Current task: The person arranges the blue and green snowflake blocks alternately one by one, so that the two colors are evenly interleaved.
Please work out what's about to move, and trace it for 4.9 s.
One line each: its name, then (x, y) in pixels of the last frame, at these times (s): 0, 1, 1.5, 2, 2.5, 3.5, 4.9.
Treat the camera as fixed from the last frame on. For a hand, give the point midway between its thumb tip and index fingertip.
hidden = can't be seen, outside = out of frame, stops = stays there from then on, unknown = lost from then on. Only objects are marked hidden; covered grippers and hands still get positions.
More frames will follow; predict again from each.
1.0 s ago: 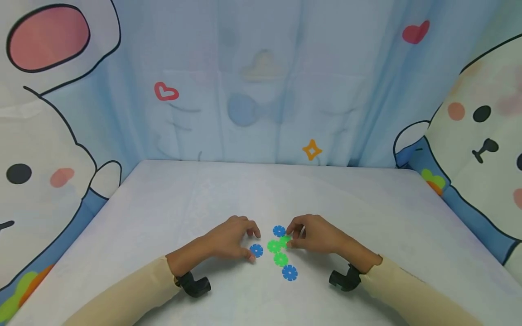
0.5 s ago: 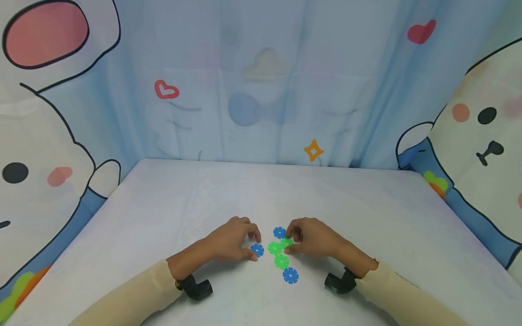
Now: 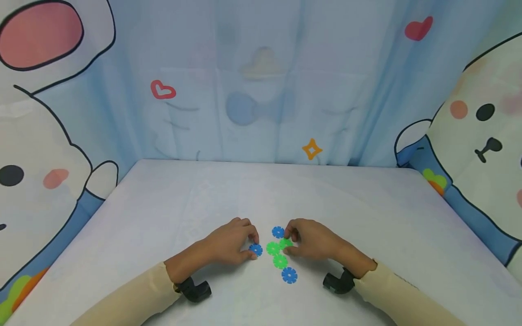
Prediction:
blue snowflake block: (255, 250) (250, 246) (250, 234) (249, 226) (246, 203) (242, 207) (245, 211)
green snowflake block: (285, 244) (288, 243) (286, 235) (280, 239) (265, 202) (258, 207) (256, 211)
blue snowflake block: (278, 232) (278, 232) (278, 232) (276, 247) stops
left hand: (271, 248) (266, 244) (265, 233) (264, 226) (263, 203) (258, 205) (261, 208)
right hand: (300, 244) (302, 242) (298, 235) (292, 236) (278, 201) (273, 206) (270, 209)

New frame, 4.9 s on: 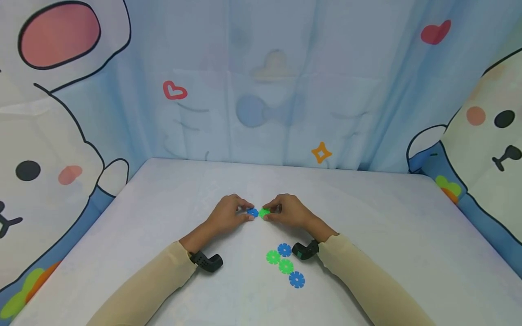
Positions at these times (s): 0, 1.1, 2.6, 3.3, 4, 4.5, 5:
left hand: (269, 211) (268, 209) (280, 211) stops
right hand: (278, 211) (277, 211) (298, 248) (297, 248) (300, 249) (300, 245) (300, 242)

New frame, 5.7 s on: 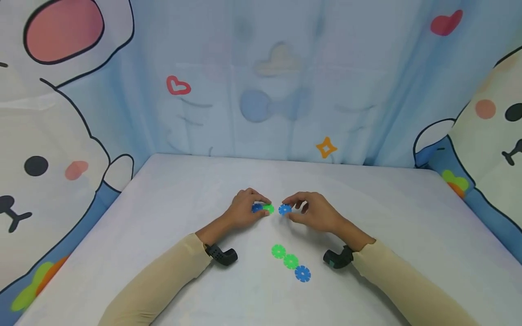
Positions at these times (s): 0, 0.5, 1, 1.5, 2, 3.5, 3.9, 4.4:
right hand: (298, 209) (295, 205) (294, 208) (294, 207) (294, 207) (294, 208) (298, 210) (297, 237)

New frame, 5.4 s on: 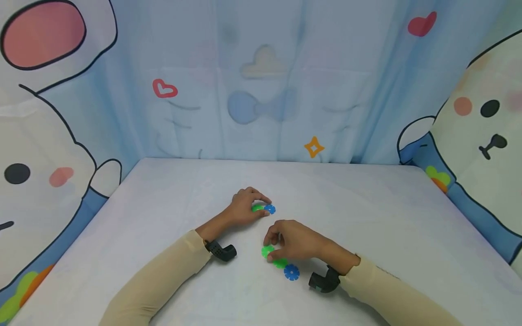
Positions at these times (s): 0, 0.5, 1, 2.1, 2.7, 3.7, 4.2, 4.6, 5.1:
green snowflake block: (268, 252) (268, 251) (268, 252) (268, 251) (268, 252) (269, 250) (271, 241) (284, 217) (283, 203)
right hand: (280, 250) (280, 250) (281, 250) (281, 250) (281, 253) (283, 248) (286, 238) (295, 217) (295, 203)

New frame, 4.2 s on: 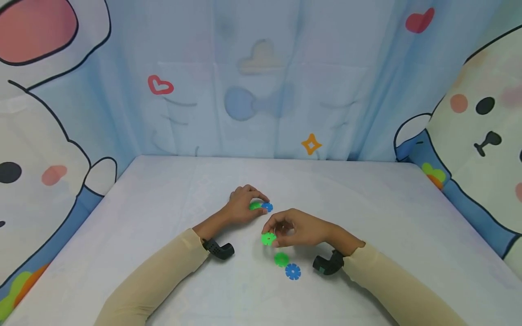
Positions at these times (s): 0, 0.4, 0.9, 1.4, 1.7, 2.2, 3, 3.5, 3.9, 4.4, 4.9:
green snowflake block: (268, 239) (282, 215) (280, 201) (280, 203) stops
right hand: (284, 236) (293, 214) (293, 200) stops

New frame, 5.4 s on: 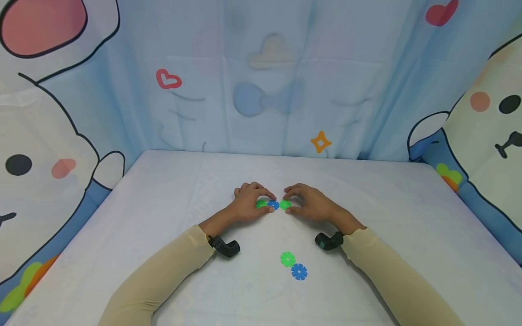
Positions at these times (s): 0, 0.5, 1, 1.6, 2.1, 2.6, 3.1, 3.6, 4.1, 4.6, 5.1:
left hand: (289, 203) (289, 203) (289, 202) (300, 203) stops
right hand: (300, 203) (300, 203) (304, 200) (316, 269) (315, 269) (313, 269) (314, 269) (314, 270) (313, 271) (311, 274) (307, 273)

